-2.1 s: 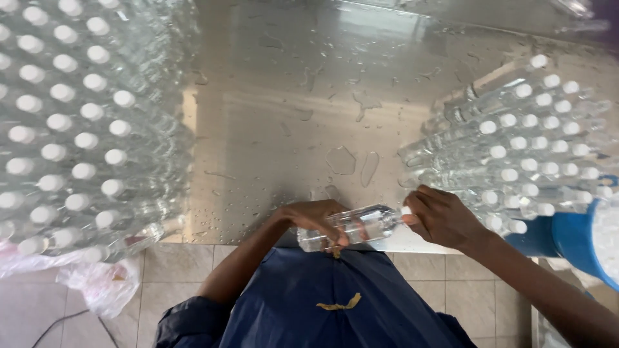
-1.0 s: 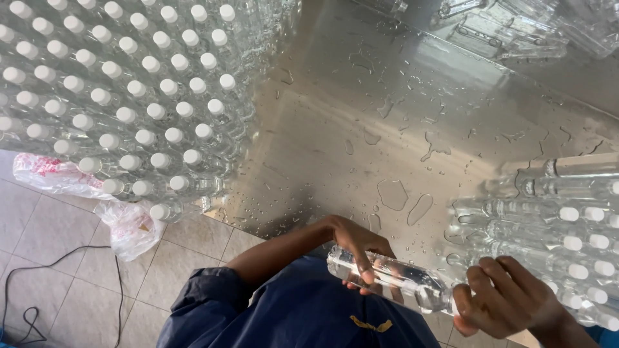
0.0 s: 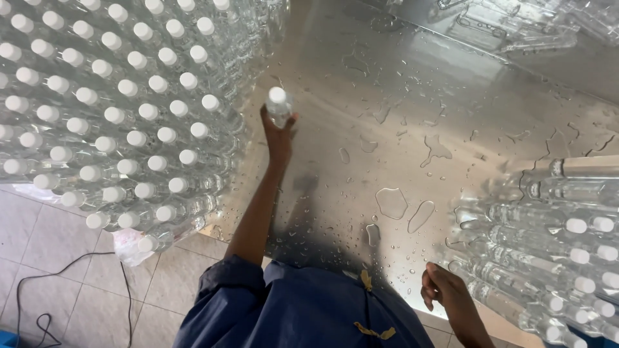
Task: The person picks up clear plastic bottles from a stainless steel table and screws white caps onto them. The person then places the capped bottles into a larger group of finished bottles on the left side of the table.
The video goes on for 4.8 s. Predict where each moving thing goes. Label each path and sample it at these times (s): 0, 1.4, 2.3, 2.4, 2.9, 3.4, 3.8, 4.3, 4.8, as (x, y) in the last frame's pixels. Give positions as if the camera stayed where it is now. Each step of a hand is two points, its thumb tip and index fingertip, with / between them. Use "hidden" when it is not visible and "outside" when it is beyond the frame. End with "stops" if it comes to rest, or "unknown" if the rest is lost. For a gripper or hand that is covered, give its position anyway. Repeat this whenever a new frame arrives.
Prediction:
clear bottle with white cap: (280, 107) hidden hidden hidden (232, 90) stops
clear bottle with white cap: hidden (550, 268) (475, 256) (444, 267) (383, 274) (388, 261) (389, 286) (378, 210) (271, 82)
left hand: (296, 115)/(266, 102) (326, 175)/(331, 162) (421, 281)/(439, 228) (411, 293)/(445, 233) (369, 295)/(395, 262) (368, 282)/(393, 262) (354, 293)/(387, 298) (371, 223)/(378, 196) (292, 88)/(254, 82)
right hand: (429, 265)/(425, 291) (597, 277)/(602, 279) (488, 274)/(498, 258) (475, 290)/(479, 271) (430, 305)/(447, 289) (446, 287)/(446, 271) (452, 320)/(457, 296) (443, 214)/(441, 249) (438, 239)/(427, 262)

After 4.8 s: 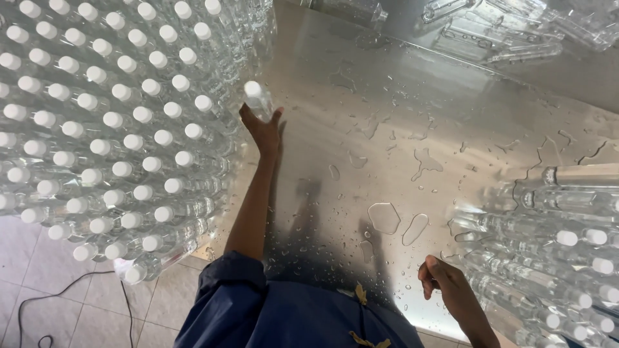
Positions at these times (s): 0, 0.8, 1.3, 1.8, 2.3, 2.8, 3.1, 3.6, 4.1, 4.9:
clear bottle with white cap: (259, 102) (245, 91) (230, 90) hidden hidden hidden hidden hidden hidden (221, 89)
clear bottle with white cap: hidden hidden hidden (522, 230) (497, 227) (397, 258) (367, 257) (364, 253) (362, 269) (380, 273)
left hand: (280, 108)/(243, 104) (263, 95)/(235, 102) (251, 98)/(246, 85) (229, 114)/(230, 101) (346, 177)/(351, 161) (397, 275)/(412, 252) (380, 273)/(387, 259) (362, 267)/(380, 248) (341, 272)/(371, 273) (379, 295)/(394, 253)
right hand: (430, 259)/(420, 283) (426, 270)/(421, 289) (431, 272)/(422, 289) (458, 270)/(453, 277) (525, 224)/(541, 226) (457, 237)/(436, 230) (398, 209)/(391, 208) (404, 225)/(398, 209) (406, 289)/(417, 280) (424, 263)/(430, 264)

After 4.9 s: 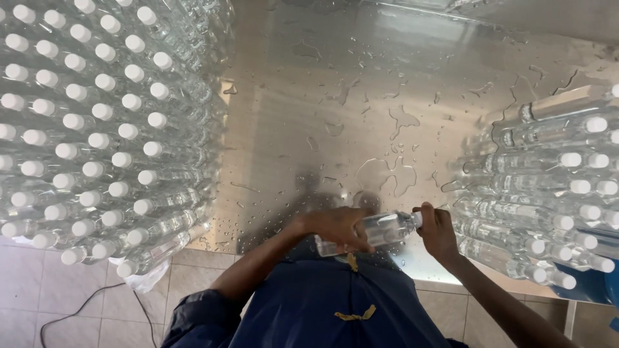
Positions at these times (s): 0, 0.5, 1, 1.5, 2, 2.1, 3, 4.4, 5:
clear bottle with white cap: (369, 233) (393, 207) (294, 93) (211, 58) (218, 61) (215, 62) hidden hidden hidden
clear bottle with white cap: hidden hidden hidden hidden hidden hidden (522, 162) (374, 218) (365, 238)
left hand: (369, 251)/(381, 211) (377, 207)/(402, 193) (307, 100)/(279, 83) (236, 58)/(199, 69) (236, 68)/(214, 83) (251, 81)/(236, 89) (331, 137)/(337, 123) (378, 228)/(385, 216) (349, 251)/(381, 235)
right hand: (413, 218)/(418, 218) (428, 196)/(434, 218) (436, 181)/(430, 212) (400, 202)/(403, 222) (407, 209)/(409, 229) (410, 210)/(410, 230) (549, 153)/(565, 150) (426, 207)/(418, 185) (421, 217)/(423, 204)

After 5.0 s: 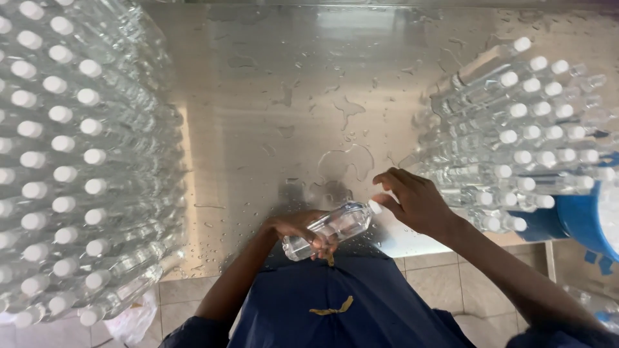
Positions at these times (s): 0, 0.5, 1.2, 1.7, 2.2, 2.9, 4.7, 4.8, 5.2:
clear bottle with white cap: (331, 230) (315, 221) (191, 62) (153, 61) (124, 67) hidden (127, 58) stops
clear bottle with white cap: hidden hidden hidden hidden hidden (484, 110) (355, 192) (357, 185) (237, 69)
left hand: (318, 246)/(348, 225) (320, 236)/(347, 224) (220, 76)/(182, 67) (186, 72)/(148, 83) (156, 87)/(153, 78) (275, 150)/(278, 137) (361, 214)/(374, 187) (354, 194)/(376, 179) (260, 86)/(231, 74)
right hand: (375, 197)/(376, 186) (379, 181)/(393, 200) (387, 185)/(384, 209) (367, 193)/(370, 211) (371, 198)/(374, 213) (500, 108)/(512, 107) (404, 201)/(406, 199) (396, 194)/(404, 216) (391, 183)/(393, 209)

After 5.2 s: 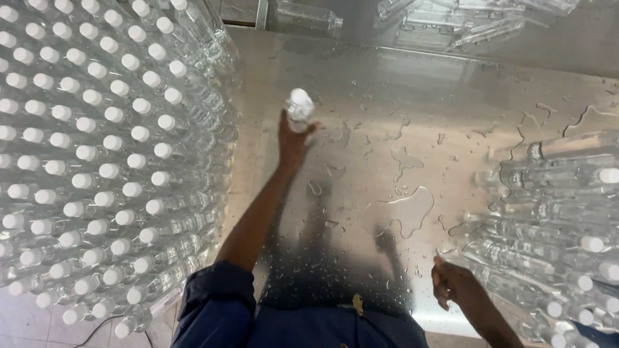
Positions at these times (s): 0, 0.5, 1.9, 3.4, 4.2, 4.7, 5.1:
clear bottle with white cap: (300, 110) (228, 71) hidden (206, 63) stops
clear bottle with white cap: hidden hidden (509, 183) (387, 271) (246, 58) (237, 54) (221, 46)
left hand: (318, 125)/(292, 107) (259, 87)/(233, 89) (358, 205)/(360, 188) (380, 288)/(402, 248) (265, 70)/(234, 58) (251, 72)/(242, 83) (241, 62)/(241, 59)
right hand: (439, 259)/(436, 288) (416, 257)/(416, 278) (532, 180)/(550, 177) (441, 255)/(446, 268) (426, 260)/(426, 279) (411, 250)/(412, 268) (406, 253)/(408, 271)

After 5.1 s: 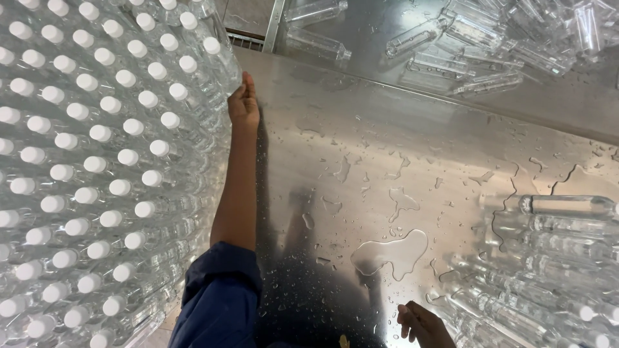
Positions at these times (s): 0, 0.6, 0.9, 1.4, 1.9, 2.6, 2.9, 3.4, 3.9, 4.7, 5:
clear bottle with white cap: hidden hidden (587, 253) (510, 289) (362, 310) outside outside outside (392, 303) (261, 68) (259, 60)
left hand: (246, 86)/(245, 81) (287, 131)/(287, 126) (360, 226)/(363, 217) (414, 319)/(415, 278) (367, 322)/(372, 309) outside/(381, 339) outside/(374, 326) outside (375, 325)/(395, 293) (285, 80)/(244, 68) (280, 83)/(248, 74)
right hand: (401, 308)/(402, 327) (535, 302)/(537, 294) outside (525, 296)/(539, 285) (462, 341)/(460, 323) outside/(423, 334) outside/(412, 327) outside (433, 303)/(435, 321) (433, 312)/(425, 337) (417, 303)/(412, 328)

